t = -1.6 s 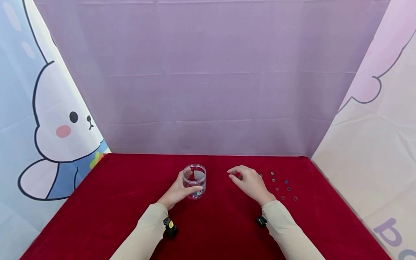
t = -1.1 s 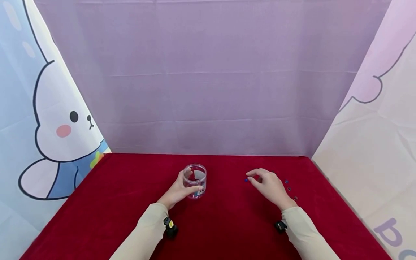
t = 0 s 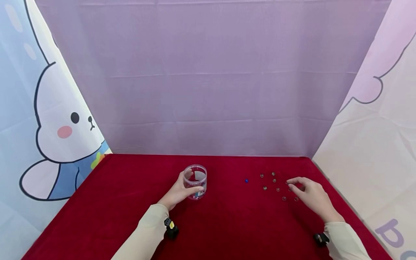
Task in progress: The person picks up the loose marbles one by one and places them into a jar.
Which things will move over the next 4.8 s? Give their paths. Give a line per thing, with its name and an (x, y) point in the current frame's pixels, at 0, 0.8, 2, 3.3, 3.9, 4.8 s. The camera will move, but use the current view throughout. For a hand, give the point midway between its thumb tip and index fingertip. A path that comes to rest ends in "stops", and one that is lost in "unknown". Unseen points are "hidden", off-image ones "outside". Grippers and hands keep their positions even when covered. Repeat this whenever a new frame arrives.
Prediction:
clear glass marble: (296, 199) (296, 199) (296, 198) (294, 192) (289, 185) (269, 178)
right hand: (288, 185) (296, 193) (294, 200) (293, 194) (287, 188) (268, 180)

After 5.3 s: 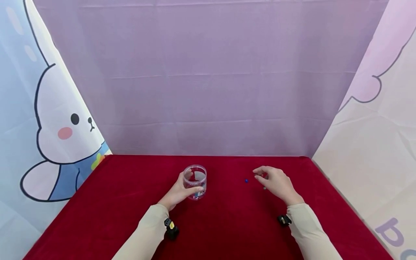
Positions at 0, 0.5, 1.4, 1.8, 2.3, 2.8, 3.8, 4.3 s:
clear glass marble: (255, 174) (242, 173) (223, 171) (215, 171) (205, 172) (199, 173) hidden hidden
right hand: (254, 176) (241, 175) (221, 173) (213, 173) (202, 174) (197, 175) (204, 177) (214, 178)

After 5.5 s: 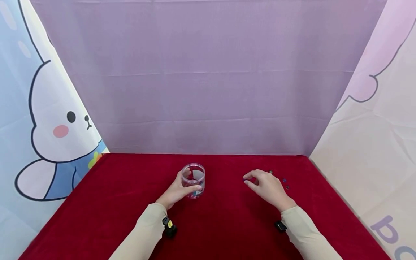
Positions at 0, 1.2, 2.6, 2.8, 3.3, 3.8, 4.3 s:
clear glass marble: (282, 196) (282, 196) (282, 196) (281, 196) (281, 196) (279, 193) (276, 185)
right hand: (244, 182) (276, 187) (279, 198) (279, 199) (279, 198) (278, 195) (275, 188)

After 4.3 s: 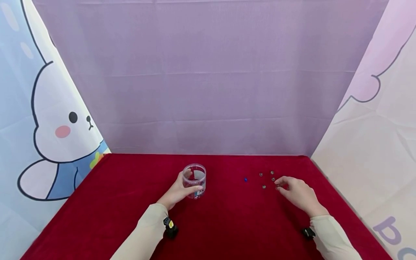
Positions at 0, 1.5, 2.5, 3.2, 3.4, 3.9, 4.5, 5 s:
clear glass marble: (278, 186) (242, 173) (217, 171) (203, 169) (200, 169) (198, 171) hidden hidden
right hand: (276, 188) (240, 175) (215, 173) (200, 171) (197, 171) (196, 172) (198, 174) (205, 174)

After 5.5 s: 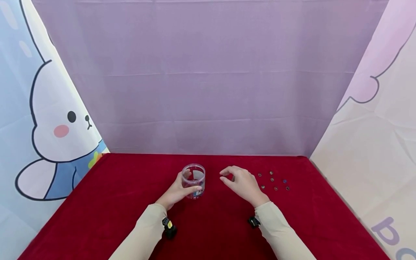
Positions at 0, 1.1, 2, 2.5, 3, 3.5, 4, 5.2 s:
right hand: (219, 178) (254, 179) (282, 184) (287, 186) stops

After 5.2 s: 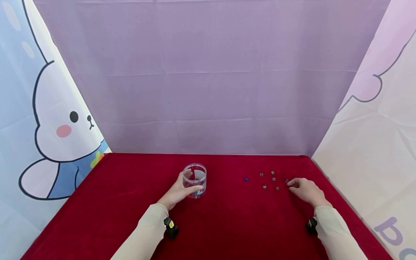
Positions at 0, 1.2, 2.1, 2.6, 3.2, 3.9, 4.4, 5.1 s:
dark glass marble: (290, 186) (278, 176) (255, 174) (242, 170) (226, 167) (208, 166) (200, 168) (199, 169)
right hand: (289, 188) (276, 178) (254, 176) (241, 172) (225, 169) (206, 168) (198, 170) (196, 171)

